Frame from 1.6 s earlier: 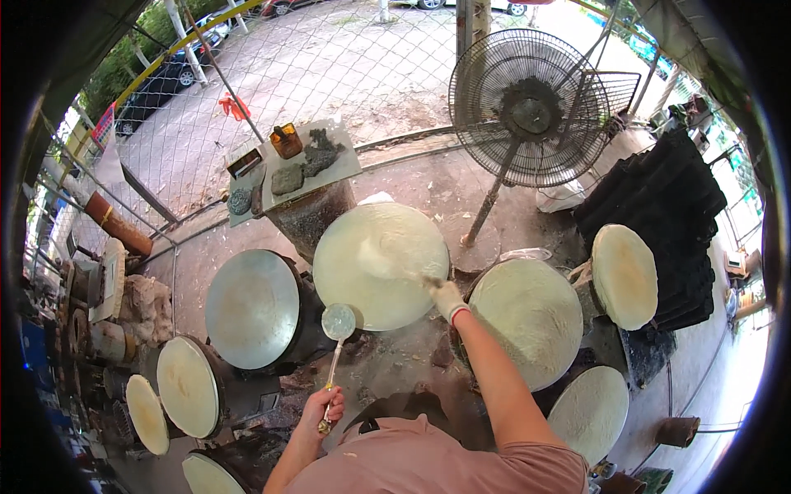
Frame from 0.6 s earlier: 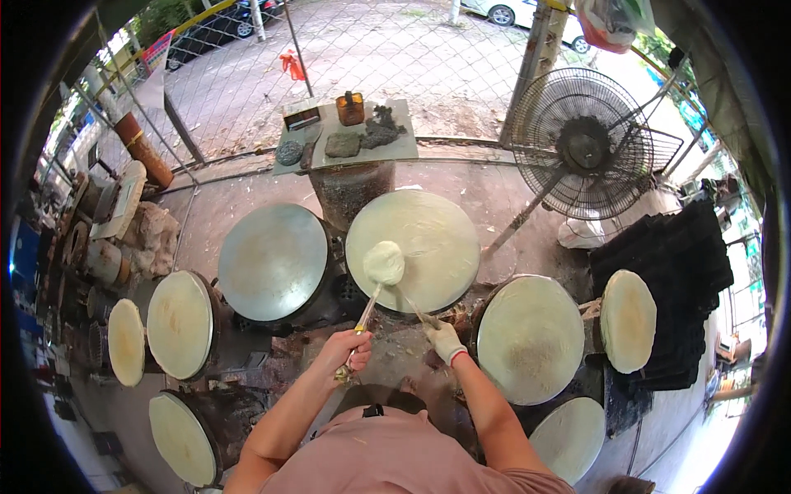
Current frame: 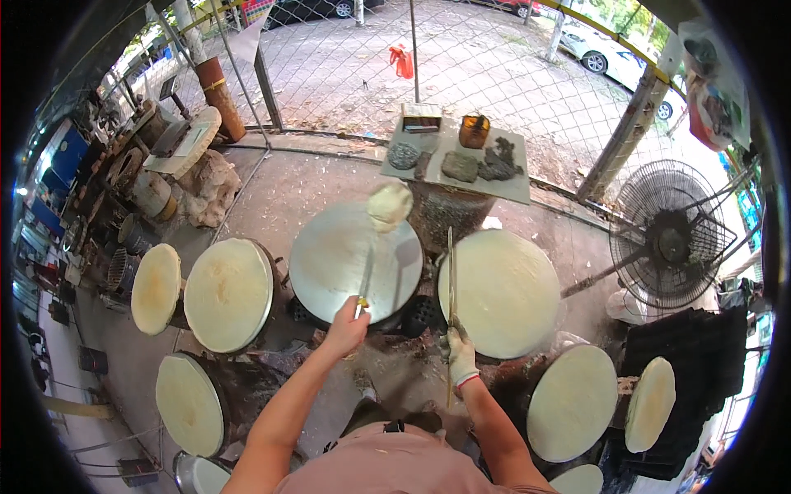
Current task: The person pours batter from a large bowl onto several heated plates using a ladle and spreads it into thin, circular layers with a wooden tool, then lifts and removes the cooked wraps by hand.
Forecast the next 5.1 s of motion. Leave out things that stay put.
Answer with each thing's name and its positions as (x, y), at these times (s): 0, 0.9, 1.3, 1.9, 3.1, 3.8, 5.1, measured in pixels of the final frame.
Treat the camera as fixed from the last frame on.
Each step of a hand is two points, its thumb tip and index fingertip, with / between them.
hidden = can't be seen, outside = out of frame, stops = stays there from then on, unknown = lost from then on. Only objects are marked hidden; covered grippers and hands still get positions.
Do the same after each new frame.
long-handled metal ladle: (371, 252) (337, 228) (321, 235) (287, 261) (282, 301) (321, 338) (205, 381)
flat wooden spreader: (451, 309) (382, 260) (395, 263) (354, 264) (379, 256) (365, 291) (360, 336)
left hand: (369, 315)/(368, 308) (315, 266)/(317, 247) (293, 267)/(300, 246) (260, 299)/(266, 281) (304, 348)/(296, 342) (328, 398)/(315, 379) (226, 427)/(226, 417)
right hand: (452, 328)/(454, 317) (383, 281)/(384, 279) (395, 281)/(399, 277) (370, 283)/(370, 284) (395, 261)/(392, 261) (391, 289)/(389, 292) (349, 348)/(353, 346)

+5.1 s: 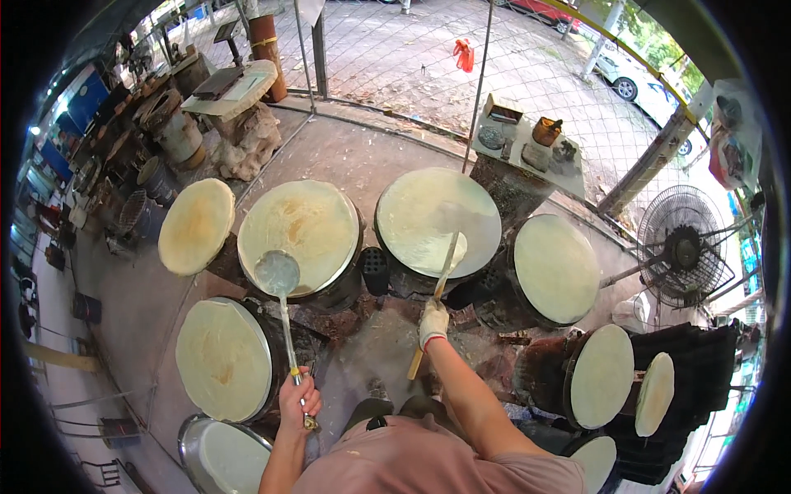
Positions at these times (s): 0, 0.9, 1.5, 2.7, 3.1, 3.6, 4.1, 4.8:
long-handled metal ladle: (285, 322) (421, 297) (415, 287) (430, 303) (419, 289) (439, 254) (452, 238) (455, 218)
flat wooden spreader: (439, 291) (485, 274) (498, 235) (480, 233) (466, 246) (472, 277) (486, 276) (495, 271)
left hand: (306, 379)/(307, 368) (435, 356)/(439, 346) (425, 345)/(426, 335) (433, 345)/(435, 343) (428, 323)/(426, 329) (440, 283)/(443, 287) (460, 274)/(456, 277) (456, 246)/(458, 250)
right hand: (428, 302)/(427, 302) (498, 295)/(495, 294) (500, 251)/(502, 244) (490, 245)/(486, 241) (482, 260)/(475, 258) (479, 290)/(475, 282) (491, 290)/(487, 282) (496, 265)/(490, 261)

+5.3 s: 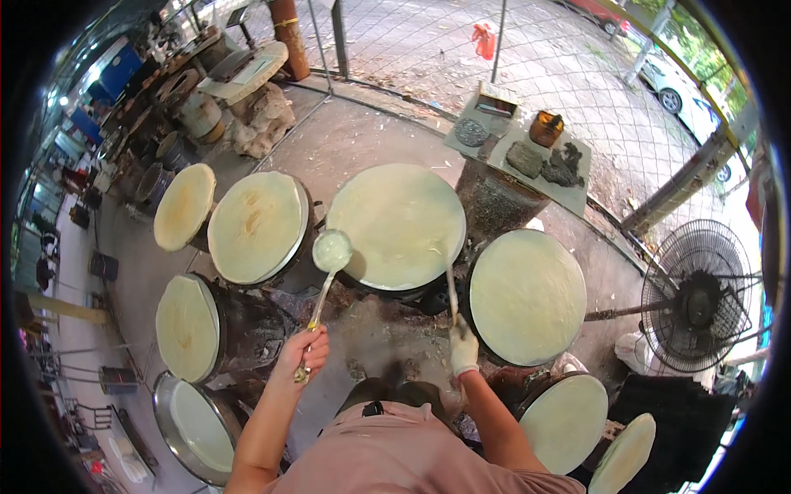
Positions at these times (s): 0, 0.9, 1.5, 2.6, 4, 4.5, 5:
long-handled metal ladle: (323, 294) (178, 431) (166, 422) (160, 388) (163, 401) (182, 419) (219, 446)
flat wooden spreader: (454, 309) (209, 280) (173, 274) (242, 160) (174, 243) (186, 439) (243, 464)
thin round cooked wrap: (187, 327) (187, 327) (173, 326) (236, 225) (180, 209) stops
thin round cooked wrap: (257, 226) (257, 226) (257, 226) (242, 226) (177, 212) hidden hidden
left hand: (315, 330)/(323, 332) (190, 444)/(191, 442) (178, 436)/(178, 432) (170, 403)/(171, 401) (172, 412)/(173, 410) (196, 443)/(203, 438) (233, 460)/(239, 459)
right hand: (456, 327)/(459, 316) (208, 290)/(219, 286) (176, 298)/(181, 296) (240, 181)/(245, 179) (186, 238)/(184, 233) (193, 431)/(178, 417) (251, 420)/(256, 416)

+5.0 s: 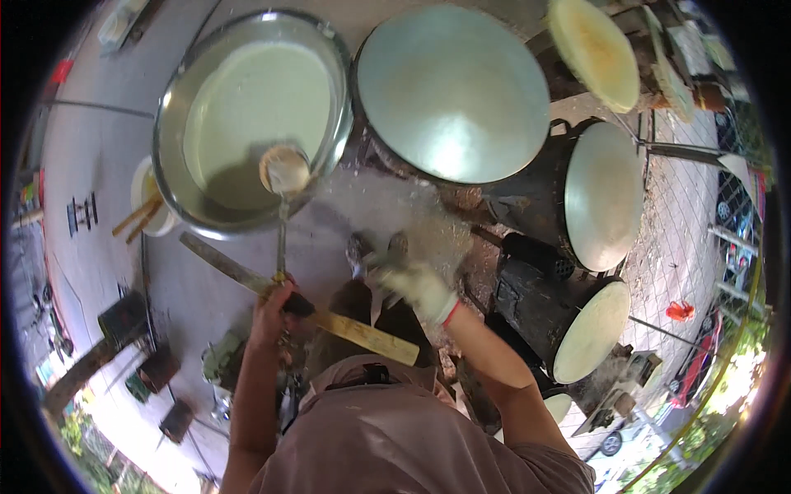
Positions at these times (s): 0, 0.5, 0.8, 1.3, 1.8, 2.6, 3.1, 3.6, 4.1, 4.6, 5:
long-handled metal ladle: (282, 228) (269, 238) (282, 233) (285, 234) (289, 236) (248, 142) (166, 51) (185, 55) (612, 239) (626, 235) (625, 188)
flat wooden spreader: (297, 305) (309, 317) (322, 313) (325, 317) (310, 290) (326, 145) (243, 101) (322, 74) (541, 293) (595, 286) (603, 246)
left hand: (286, 282)/(294, 286) (266, 283)/(278, 279) (280, 278)/(291, 274) (286, 286)/(294, 282) (307, 274)/(314, 276) (247, 189)/(238, 188) (174, 99)/(169, 107) (185, 126)/(172, 142) (586, 266)/(576, 267) (603, 245)/(603, 233) (601, 183)/(604, 178)
right hand: (384, 281)/(377, 264) (520, 222)/(518, 224) (521, 223)/(520, 228) (511, 222)/(513, 226) (345, 293)/(328, 269) (326, 135)/(339, 141) (236, 66)/(236, 75) (319, 54)/(319, 54) (540, 332)/(544, 311) (594, 288)/(596, 282) (594, 258)/(595, 253)

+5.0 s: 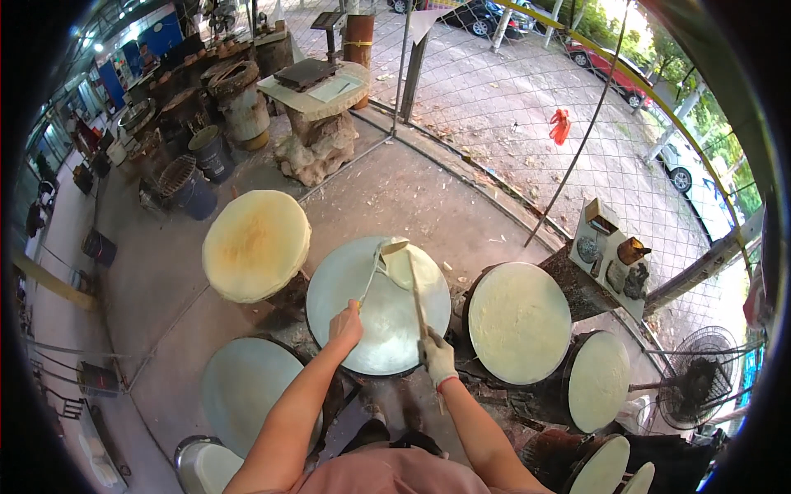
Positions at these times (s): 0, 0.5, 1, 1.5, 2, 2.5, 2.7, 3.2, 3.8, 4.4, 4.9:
long-handled metal ladle: (370, 282) (341, 278) (316, 300) (301, 331) (305, 341) (282, 342) (285, 347) (349, 386) (360, 396) (303, 392) (237, 461)
flat wooden spreader: (421, 319) (412, 321) (390, 306) (420, 305) (396, 299) (385, 313) (384, 297) (378, 319) (424, 301) (363, 397) (377, 388)
left hand: (355, 318)/(353, 310) (322, 320)/(320, 305) (282, 345)/(290, 318) (281, 384)/(282, 360) (303, 394)/(295, 377) (315, 391)/(316, 390) (321, 389)/(318, 389) (370, 440)/(358, 432) (377, 448)/(367, 441) (324, 453)/(317, 444) outside
right hand: (426, 337)/(427, 327) (411, 335)/(416, 327) (401, 324)/(397, 320) (426, 318)/(425, 314) (401, 312)/(401, 306) (405, 315)/(400, 314) (393, 300)/(390, 301) (402, 320)/(400, 321) (429, 307)/(425, 307) (360, 399)/(358, 389) (369, 397)/(373, 391)

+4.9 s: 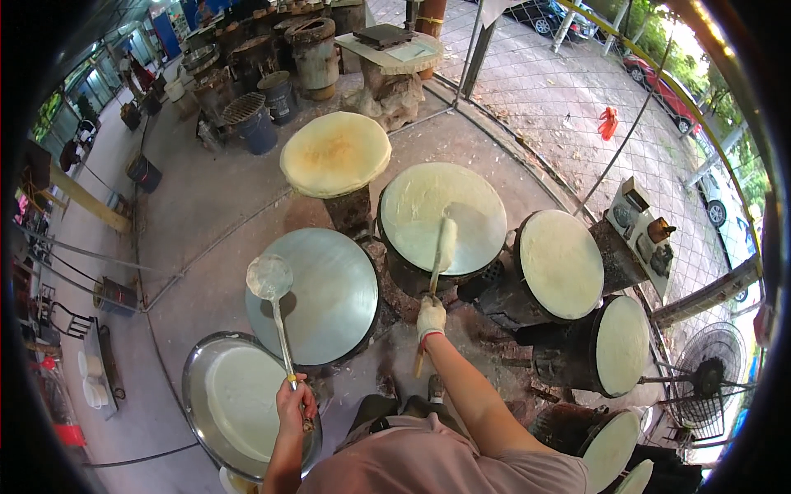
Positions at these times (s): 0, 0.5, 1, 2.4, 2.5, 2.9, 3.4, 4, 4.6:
long-handled metal ladle: (281, 330) (328, 325) (422, 297) (439, 289) (443, 291) (431, 286) (452, 249) (419, 292) (321, 280)
flat wooden spreader: (433, 289) (437, 299) (492, 260) (483, 237) (491, 233) (478, 238) (471, 261) (499, 257) (375, 296)
left hand: (302, 384)/(304, 377) (348, 383)/(347, 374) (438, 359)/(437, 347) (440, 335)/(442, 328) (443, 336)/(445, 330) (437, 320)/(435, 324) (461, 273)/(458, 279) (433, 334)/(435, 332) (335, 316)/(326, 315)
right hand: (425, 295)/(427, 294) (447, 312)/(446, 309) (501, 279)/(498, 278) (493, 249)/(491, 244) (497, 247)/(495, 242) (491, 251)/(484, 249) (488, 281)/(481, 277) (502, 266)/(498, 259) (391, 312)/(392, 298)

